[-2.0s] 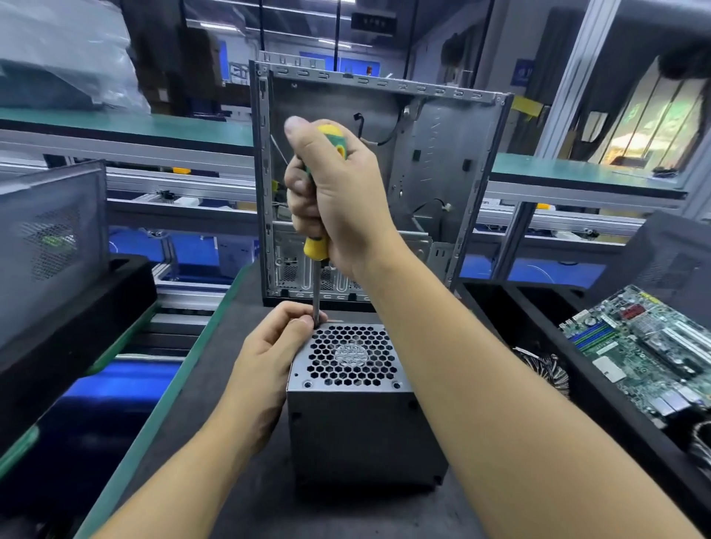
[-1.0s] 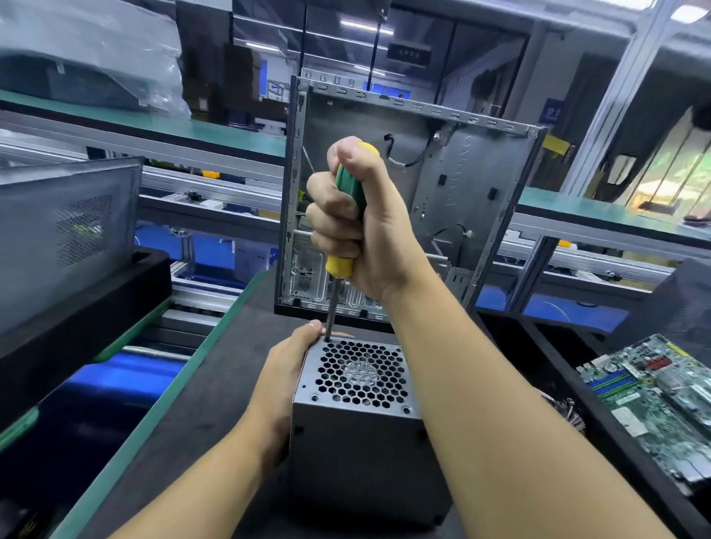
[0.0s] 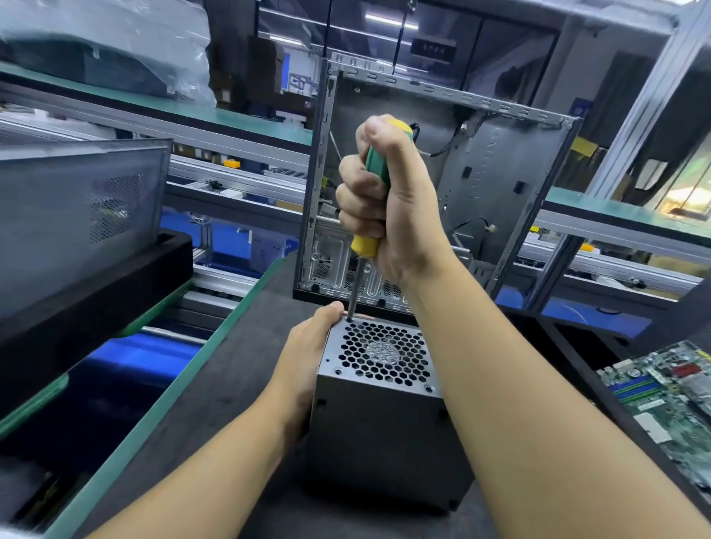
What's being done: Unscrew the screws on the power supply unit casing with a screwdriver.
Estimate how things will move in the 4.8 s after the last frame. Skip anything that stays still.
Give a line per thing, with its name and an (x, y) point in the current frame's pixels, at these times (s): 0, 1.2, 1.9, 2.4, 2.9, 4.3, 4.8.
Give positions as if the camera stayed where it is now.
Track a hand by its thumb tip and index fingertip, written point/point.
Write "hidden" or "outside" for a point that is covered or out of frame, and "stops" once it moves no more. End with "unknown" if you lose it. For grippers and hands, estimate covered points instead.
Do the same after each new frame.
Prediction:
green and yellow screwdriver: (368, 228) (370, 220) (384, 223) (380, 223) (370, 223) (356, 221) (372, 229)
left hand: (343, 301)/(364, 324) (366, 269)/(374, 269) (363, 289)/(377, 299) (421, 338)/(343, 315) (419, 335)/(347, 316) (413, 329)/(351, 305) (414, 329)/(353, 307)
right hand: (359, 133)/(378, 153) (390, 122)/(351, 127) (410, 125)/(372, 136) (396, 116)/(393, 144) (350, 112)/(374, 151) (325, 115)/(341, 131) (361, 107)/(373, 143)

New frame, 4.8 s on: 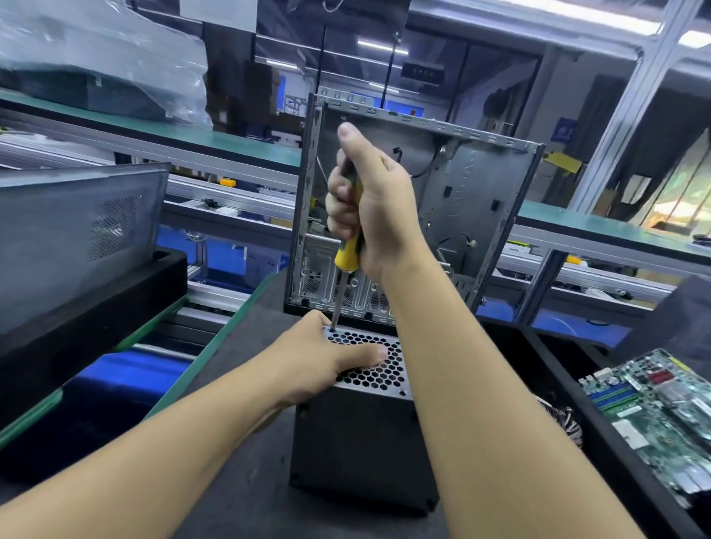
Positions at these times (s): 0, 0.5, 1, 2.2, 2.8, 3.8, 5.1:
green and yellow screwdriver: (349, 247) (336, 238) (345, 249) (336, 240) (351, 244) (346, 248) (360, 243)
left hand: (390, 338)/(336, 319) (390, 340)/(333, 311) (390, 338)/(338, 329) (386, 339)/(338, 327) (387, 338)/(340, 333) (390, 334)/(334, 313) (390, 336)/(337, 313)
right hand: (336, 141)/(347, 171) (321, 148)/(326, 167) (329, 157)/(343, 177) (309, 146)/(312, 159) (335, 155)/(341, 168) (336, 151)/(345, 172) (374, 155)/(363, 178)

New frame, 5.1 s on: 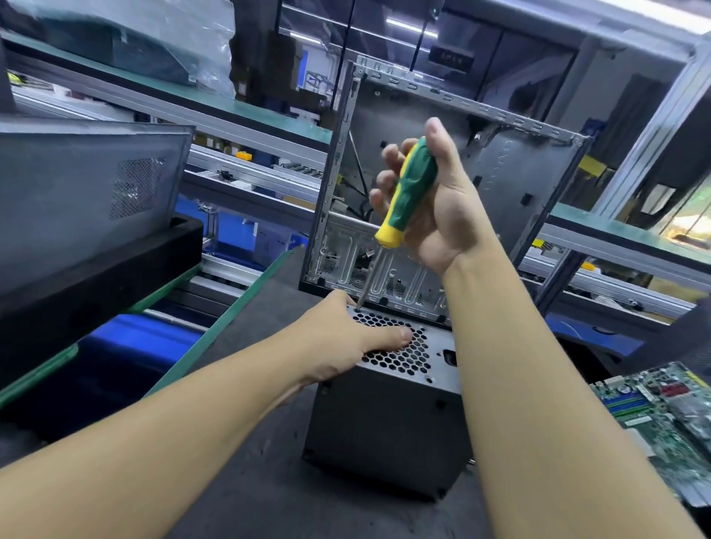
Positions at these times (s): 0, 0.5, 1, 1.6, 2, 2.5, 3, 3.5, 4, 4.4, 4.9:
green and yellow screwdriver: (394, 223) (369, 231) (356, 226) (395, 228) (390, 220) (374, 225) (379, 221) (384, 226) (382, 222) (391, 227) (371, 219)
grey metal power supply unit: (386, 402) (377, 400) (370, 401) (380, 400) (381, 399) (374, 401) (370, 400) (375, 401) (368, 401) (378, 400) (367, 401)
left hand: (418, 321)/(359, 294) (406, 326)/(358, 306) (406, 328)/(359, 322) (416, 319)/(355, 295) (417, 322)/(353, 289) (412, 321)/(355, 295) (417, 327)/(357, 300) (416, 316)/(353, 290) (411, 324)/(356, 291) (418, 318)/(357, 293) (414, 324)/(357, 298)
right hand: (420, 130)/(405, 154) (322, 131)/(353, 167) (302, 146)/(319, 154) (402, 133)/(407, 154) (399, 128)/(394, 164) (365, 114)/(359, 140) (394, 121)/(378, 153) (385, 119)/(375, 143) (392, 127)/(384, 144) (396, 120)/(403, 142) (383, 96)/(360, 141)

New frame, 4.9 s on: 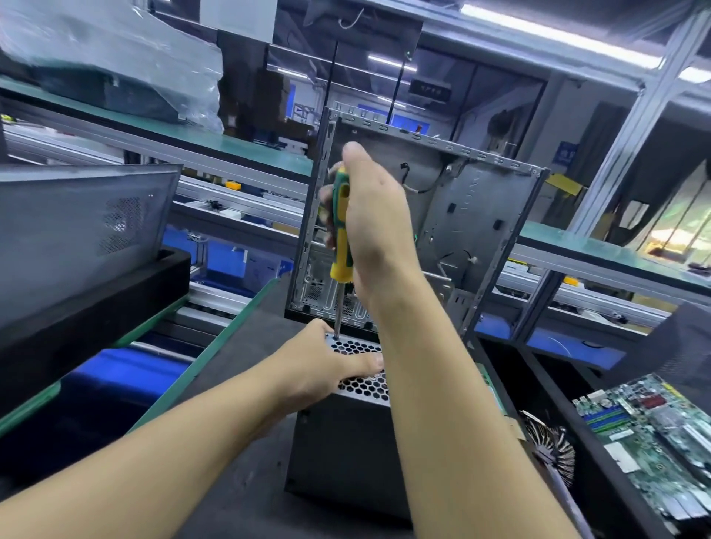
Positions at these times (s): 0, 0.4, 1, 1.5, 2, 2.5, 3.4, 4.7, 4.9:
green and yellow screwdriver: (342, 253) (363, 258) (345, 252) (350, 250) (350, 251) (362, 252) (357, 250) stops
right hand: (348, 146)/(329, 185) (380, 157)/(366, 187) (320, 170)/(331, 182) (376, 172)/(341, 178) (375, 179)/(338, 188) (359, 190)/(362, 194) (386, 188)/(359, 195) (373, 184)/(364, 194) (371, 196)/(357, 201)

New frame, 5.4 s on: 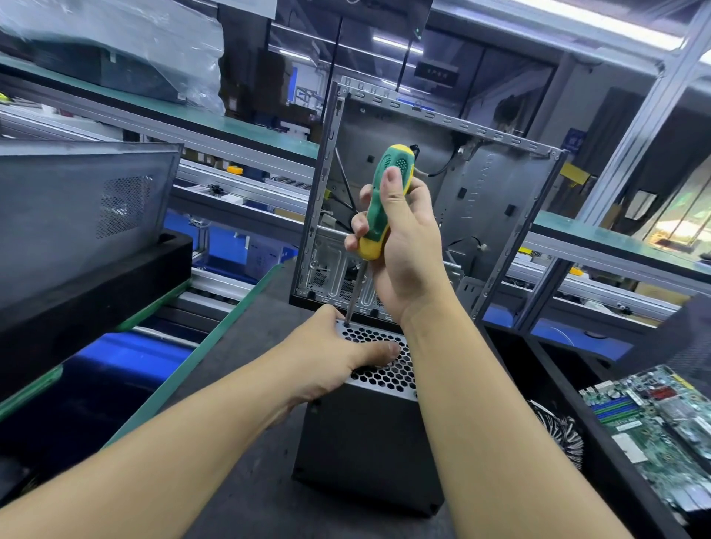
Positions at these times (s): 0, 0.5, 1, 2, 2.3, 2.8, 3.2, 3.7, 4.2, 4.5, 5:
green and yellow screwdriver: (373, 236) (376, 236) (375, 235) (373, 233) (395, 233) (404, 233) (414, 237) (425, 240) (423, 241) (452, 242) outside
grey metal power supply unit: (367, 418) (367, 419) (366, 417) (366, 417) (381, 413) stops
left hand: (404, 339)/(352, 314) (403, 339)/(350, 311) (403, 343)/(353, 316) (385, 337)/(363, 322) (350, 335)/(358, 323) (364, 322)/(359, 323) (361, 322)/(357, 325) (368, 327)/(370, 325) (351, 326)/(350, 323) (371, 297)/(380, 301) (659, 461)/(667, 469)
right hand: (384, 172)/(375, 182) (379, 173)/(384, 174) (380, 171)/(379, 176) (400, 180)/(363, 180) (433, 180)/(404, 172) (449, 186)/(421, 176) (465, 191)/(435, 178) (476, 199)/(449, 182) (475, 202)/(451, 184) (506, 198)/(478, 185) (696, 298)/(700, 310)

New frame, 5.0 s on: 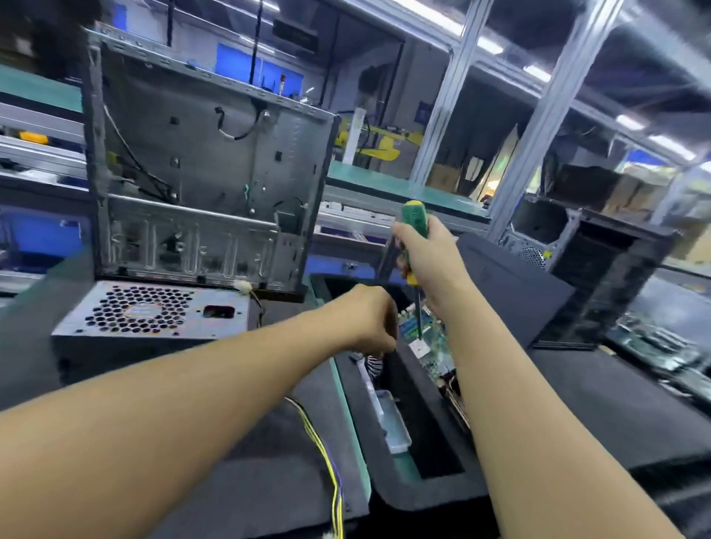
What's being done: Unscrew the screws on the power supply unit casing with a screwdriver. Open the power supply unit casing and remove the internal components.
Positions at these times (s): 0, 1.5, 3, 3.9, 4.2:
green and yellow screwdriver: (414, 270) (223, 306) (147, 299) (208, 248) (168, 266)
grey metal power supply unit: (153, 328) (141, 354) (124, 372) (192, 317) (174, 334)
left hand: (381, 340)/(388, 344) (115, 276)/(130, 303) (152, 381)/(40, 326) (151, 306)/(152, 291) (152, 282)/(140, 305)
right hand: (391, 223)/(399, 231) (182, 330)/(212, 323) (133, 329)/(154, 310) (211, 270)/(226, 263) (175, 289)/(186, 277)

